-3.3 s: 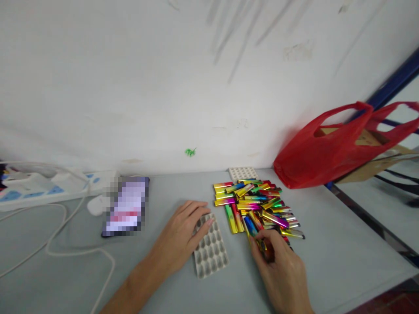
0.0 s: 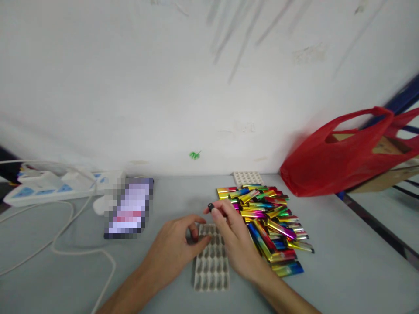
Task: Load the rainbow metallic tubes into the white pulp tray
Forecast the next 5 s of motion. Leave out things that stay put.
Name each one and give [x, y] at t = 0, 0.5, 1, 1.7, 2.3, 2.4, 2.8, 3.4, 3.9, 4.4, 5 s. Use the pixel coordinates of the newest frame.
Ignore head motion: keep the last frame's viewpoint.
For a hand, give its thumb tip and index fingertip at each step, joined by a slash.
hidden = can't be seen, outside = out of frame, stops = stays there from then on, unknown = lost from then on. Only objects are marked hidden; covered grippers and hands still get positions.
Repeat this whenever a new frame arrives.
magenta-gold metallic tube: [210, 209] [203, 219] [202, 221] stops
blue-gold metallic tube: hidden hidden hidden hidden [218, 205] [216, 207] [219, 210] [224, 209] [232, 213] [230, 215] [227, 215]
left hand: [208, 236]/[208, 227] [206, 234]/[201, 238] [203, 234]/[203, 234] [204, 232]/[201, 233] [208, 233]/[202, 233] [209, 233]/[202, 233] [208, 232]/[201, 233] [208, 233]/[201, 232] [207, 233]/[201, 233] [207, 233]/[201, 233] [207, 231]/[200, 227]
right hand: [213, 210]/[207, 212] [203, 224]/[200, 226] [200, 226]/[201, 227] [210, 219]/[207, 210] [227, 215]/[214, 201] [223, 216]/[211, 205] [223, 214]/[212, 209] [217, 203]/[218, 205] [229, 198]/[230, 224] [227, 204]/[233, 228] [227, 198]/[220, 220]

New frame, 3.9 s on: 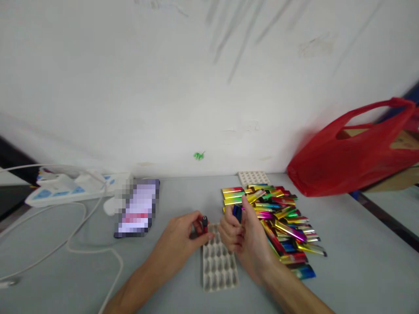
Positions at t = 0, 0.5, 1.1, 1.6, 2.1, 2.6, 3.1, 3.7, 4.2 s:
white pulp tray: [219, 258] [219, 258] [219, 258] [218, 259] [216, 261] [215, 260] [214, 260] [212, 269] [211, 270]
blue-gold metallic tube: [237, 214] [236, 215] [232, 216] [215, 220] [209, 223] [208, 224] [206, 225] [206, 230] [208, 232]
magenta-gold metallic tube: hidden hidden hidden [237, 207] [237, 207] [225, 210] [209, 216] [205, 217] [207, 220]
left hand: [213, 234]/[206, 233] [213, 234]/[207, 234] [212, 232]/[205, 227] [212, 234]/[204, 233] [210, 234]/[197, 238] [212, 233]/[194, 237] [209, 236]/[197, 238] [210, 244]/[200, 243] [210, 246]/[203, 244]
right hand: [233, 199]/[235, 225] [232, 204]/[239, 229] [232, 199]/[226, 221] [217, 212]/[210, 213] [210, 225]/[205, 225] [223, 226]/[210, 221] [224, 220]/[212, 215] [215, 222]/[212, 217] [216, 223]/[213, 221]

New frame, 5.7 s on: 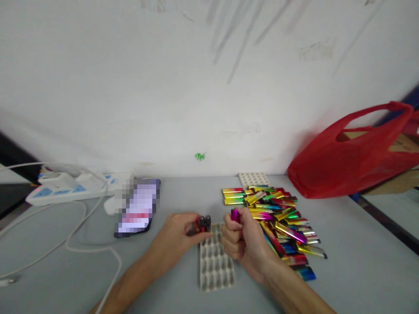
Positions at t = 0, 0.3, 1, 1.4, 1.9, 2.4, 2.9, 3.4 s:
magenta-gold metallic tube: [235, 216] [232, 220] [230, 217] [224, 217] [217, 220] [213, 221] [214, 224] [211, 222]
green-gold metallic tube: [234, 201] [234, 201] [234, 201] [234, 201] [234, 201] [234, 201] [231, 202] [226, 207]
left hand: [212, 233]/[199, 238] [212, 233]/[199, 238] [212, 234]/[201, 237] [211, 234]/[202, 237] [210, 235]/[203, 234] [217, 233]/[214, 230] [216, 232]/[209, 233] [212, 231]/[207, 230]
right hand: [230, 209]/[239, 230] [228, 212]/[236, 232] [227, 202]/[226, 226] [226, 206]/[218, 216] [219, 211]/[214, 216] [214, 220]/[209, 220] [235, 213]/[225, 201] [231, 216]/[218, 209]

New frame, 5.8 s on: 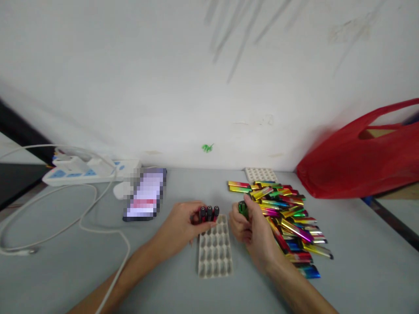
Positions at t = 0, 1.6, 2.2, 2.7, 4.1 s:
green-gold metallic tube: [243, 210] hidden [219, 216] stops

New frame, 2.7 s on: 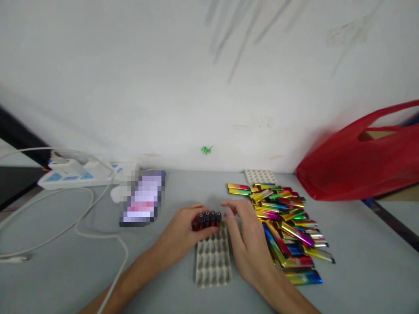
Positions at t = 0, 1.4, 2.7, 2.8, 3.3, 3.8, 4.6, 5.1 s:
red-gold metallic tube: hidden hidden [252, 215] [251, 215] [242, 213] [246, 206] [246, 211] [247, 212]
right hand: [229, 212]/[221, 208] [248, 208]/[250, 209] [245, 211]/[251, 214] [244, 211]/[250, 216] [236, 208]/[242, 212] [241, 191]/[240, 200] [243, 199]/[250, 225] [242, 198]/[250, 223]

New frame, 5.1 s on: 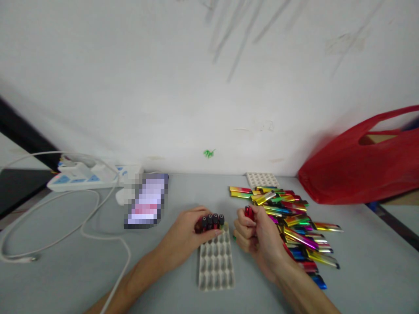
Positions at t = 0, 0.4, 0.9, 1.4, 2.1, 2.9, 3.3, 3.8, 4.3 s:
white pulp tray: [215, 258] [216, 256] [216, 256] [215, 256] [215, 244] [218, 238] stops
magenta-gold metallic tube: [204, 223] [203, 223] [204, 223] [203, 221] [201, 212] [202, 210] [202, 213] stops
blue-gold metallic tube: [209, 222] [209, 222] [210, 222] [210, 221] [207, 212] stops
magenta-gold metallic tube: [215, 222] [214, 221] [216, 223] [216, 221] [213, 211] stops
green-gold metallic tube: [221, 222] [220, 222] [222, 222] [221, 221] [218, 211] [218, 206] stops
red-gold metallic tube: [249, 215] [240, 218] [228, 222] [227, 221] [223, 210] [222, 205] stops
green-gold metallic tube: [247, 243] [247, 243] [247, 243] [247, 243] [241, 235] [253, 225] [266, 215] [252, 218] [244, 216]
left hand: [222, 231]/[216, 231] [222, 231]/[216, 231] [220, 233]/[214, 230] [221, 236]/[218, 227] [217, 221]/[211, 206] [215, 221]/[210, 208] [216, 219]/[209, 207] [214, 220]/[210, 205] [212, 224]/[210, 206]

